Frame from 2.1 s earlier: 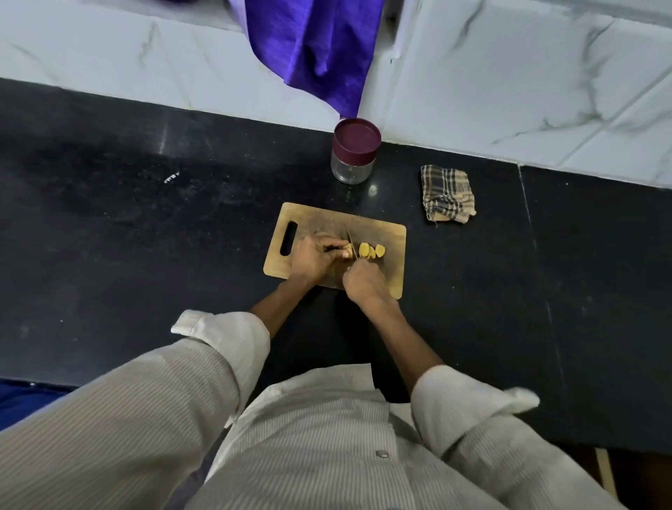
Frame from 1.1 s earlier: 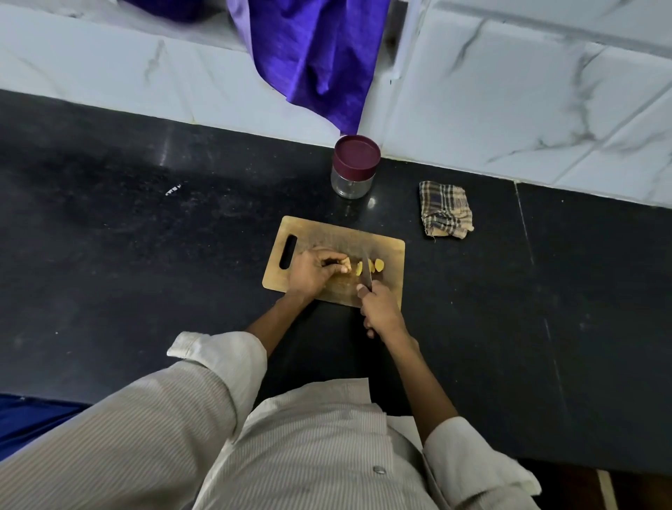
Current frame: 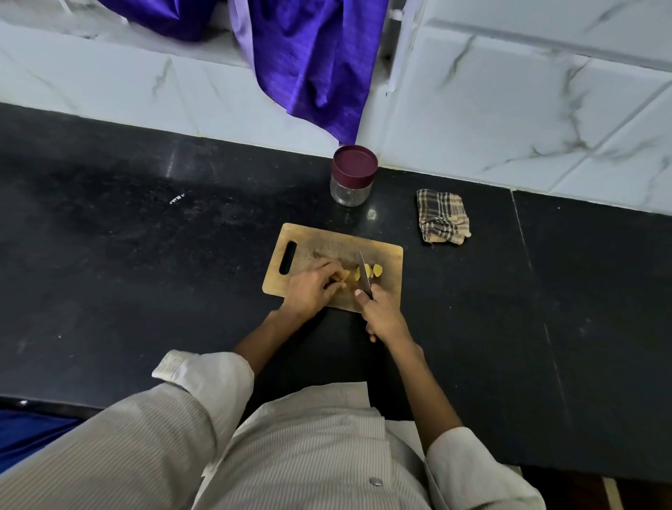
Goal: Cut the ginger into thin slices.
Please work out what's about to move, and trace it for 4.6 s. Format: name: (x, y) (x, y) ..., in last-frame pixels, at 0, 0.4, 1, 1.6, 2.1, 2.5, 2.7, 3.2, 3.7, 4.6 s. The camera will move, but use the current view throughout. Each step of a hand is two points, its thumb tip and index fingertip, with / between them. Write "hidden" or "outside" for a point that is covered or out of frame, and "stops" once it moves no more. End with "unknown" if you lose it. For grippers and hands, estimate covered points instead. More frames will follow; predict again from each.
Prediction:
small kitchen knife with dark handle: (365, 282) (363, 284) (360, 284) (359, 282) (360, 281) (360, 278) (356, 278) (354, 276) (351, 269) (350, 271)
left hand: (341, 282)/(342, 274) (337, 277)/(343, 271) (347, 277)/(342, 266) (344, 276)/(342, 260) (344, 277)/(342, 263) stops

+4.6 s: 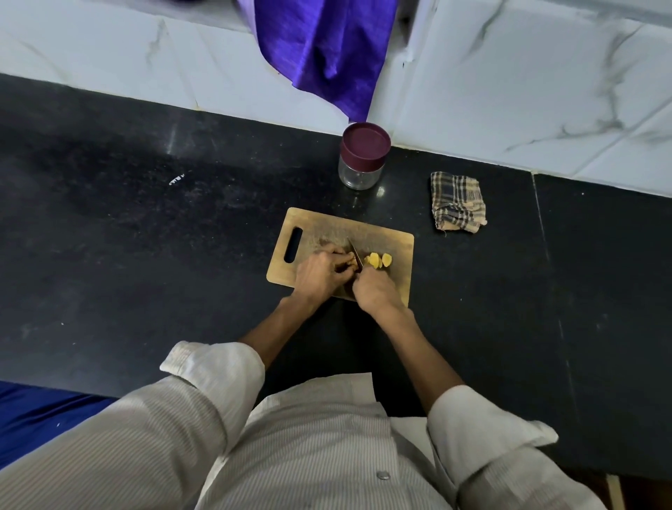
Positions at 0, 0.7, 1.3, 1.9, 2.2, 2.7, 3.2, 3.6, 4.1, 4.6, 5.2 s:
small kitchen knife with dark handle: (358, 261) (372, 295) (380, 296) (422, 282) (421, 280) (394, 283) (366, 274) (364, 274) (362, 269) (361, 262) (364, 279)
right hand: (357, 277)/(358, 281) (369, 309)/(371, 315) (377, 307)/(373, 315) (413, 290)/(412, 296) (413, 288)/(413, 292) (385, 290)/(387, 291) (362, 286)/(364, 291) (360, 284)/(361, 289) (361, 284)/(364, 288) (360, 274)/(363, 279) (363, 299)/(367, 302)

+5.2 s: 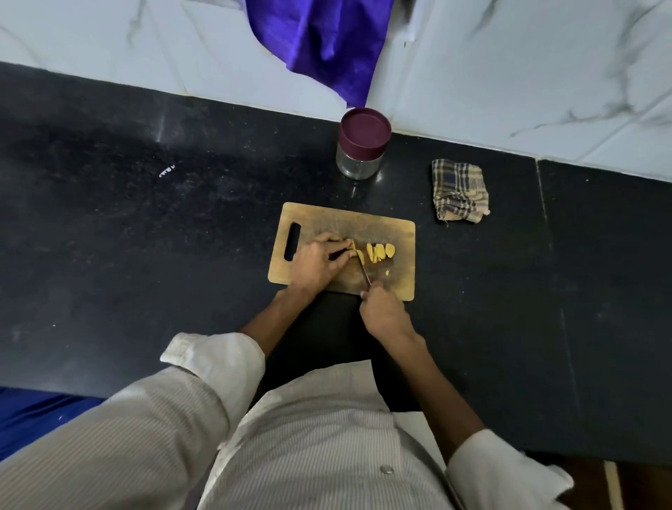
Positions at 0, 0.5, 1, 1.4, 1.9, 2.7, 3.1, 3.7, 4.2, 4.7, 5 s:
small kitchen knife with dark handle: (365, 273) (384, 272) (368, 271) (367, 270) (365, 269) (360, 255) (361, 262) (373, 273) (378, 277) (378, 283) (380, 276)
right hand: (364, 293)/(368, 296) (376, 277)/(376, 281) (365, 283)/(364, 286) (363, 282)/(364, 284) (363, 284)/(367, 285) (361, 274)/(365, 272) (360, 281)/(367, 276) (371, 286)/(368, 294) (374, 290)/(372, 294) stops

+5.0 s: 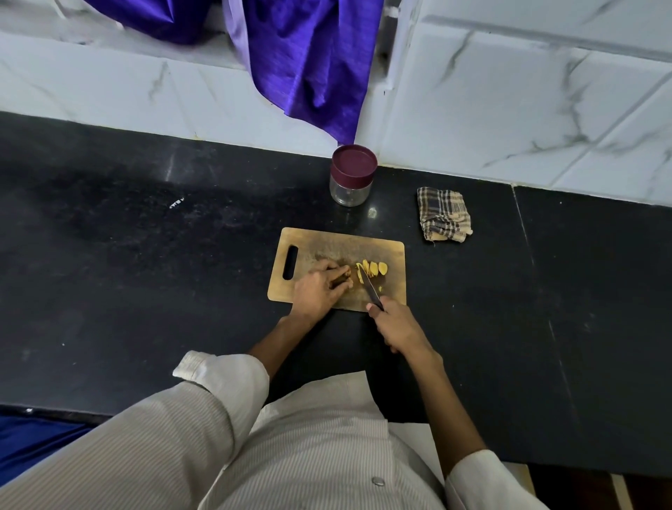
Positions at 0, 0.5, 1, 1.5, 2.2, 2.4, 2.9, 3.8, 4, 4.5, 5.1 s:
small kitchen knife with dark handle: (372, 291) (372, 291) (374, 291) (377, 291) (361, 294) (360, 291) (360, 293) (361, 299) (361, 298) (358, 287) (362, 291)
piece of ginger root: (346, 274) (346, 271) (343, 267) (338, 263) stops
left hand: (347, 281)/(345, 265) (351, 284)/(344, 261) (345, 266)/(346, 260) (350, 284)/(347, 280) (345, 277)/(347, 273) (345, 277)/(347, 273) (346, 279)/(346, 275) (344, 278)/(345, 274) (349, 279)/(349, 275) stops
right hand: (368, 303)/(367, 308) (366, 302)/(367, 308) (369, 303)/(371, 307) (373, 300)/(372, 307) (360, 305)/(362, 312) (361, 306)/(364, 310) (359, 308)/(363, 312) (358, 313)/(361, 320) (359, 310)/(361, 317) (355, 301)/(355, 308) (358, 305)/(360, 312)

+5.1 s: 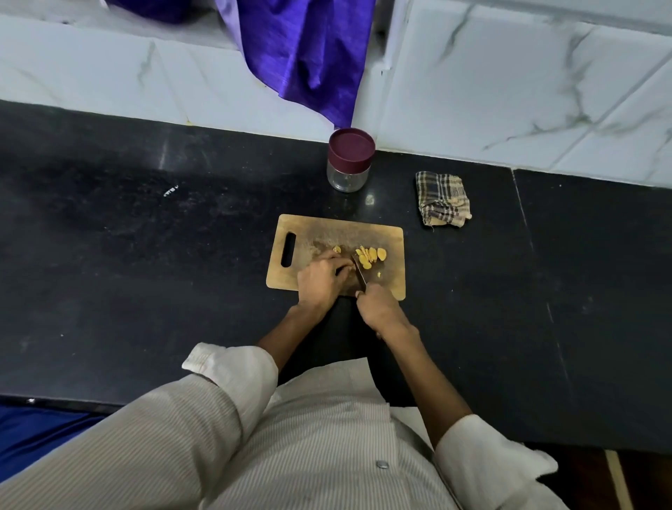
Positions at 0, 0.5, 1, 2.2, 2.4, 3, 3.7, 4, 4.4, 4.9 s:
small kitchen knife with dark handle: (361, 278) (371, 280) (370, 284) (355, 277) (359, 280) (358, 280) (370, 293) (377, 283) stops
left hand: (348, 265)/(350, 260) (346, 264)/(347, 260) (342, 268)/(342, 264) (342, 269)/(342, 266) (345, 268)/(345, 266) (344, 270)/(344, 266) (341, 269)/(342, 268) (354, 261)/(358, 253) (330, 249)/(329, 244) (338, 264)/(338, 257)
right hand: (358, 291)/(360, 298) (368, 292)/(369, 301) (366, 290)/(370, 304) (354, 291)/(358, 294) (357, 293)/(361, 297) (356, 291)/(360, 297) (366, 304)/(369, 309) (372, 292)/(375, 300) (371, 293)/(372, 299) (368, 295)/(370, 301)

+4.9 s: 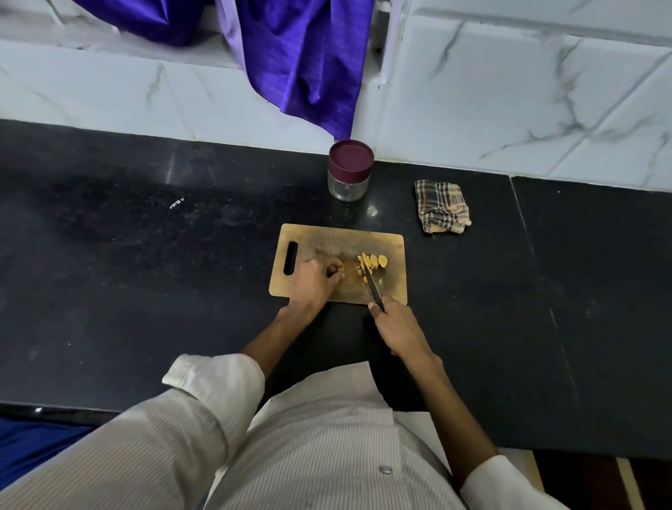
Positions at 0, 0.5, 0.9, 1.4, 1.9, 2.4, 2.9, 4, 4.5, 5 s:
small kitchen knife with dark handle: (374, 288) (365, 291) (360, 293) (358, 292) (357, 289) (369, 289) (373, 297) (357, 286) stops
right hand: (369, 302)/(372, 308) (360, 303)/(365, 311) (357, 305)/(361, 312) (358, 308)/(363, 311) (354, 302)/(357, 308) (366, 301)/(363, 309) (369, 304)/(374, 320) (353, 293)/(358, 300) stops

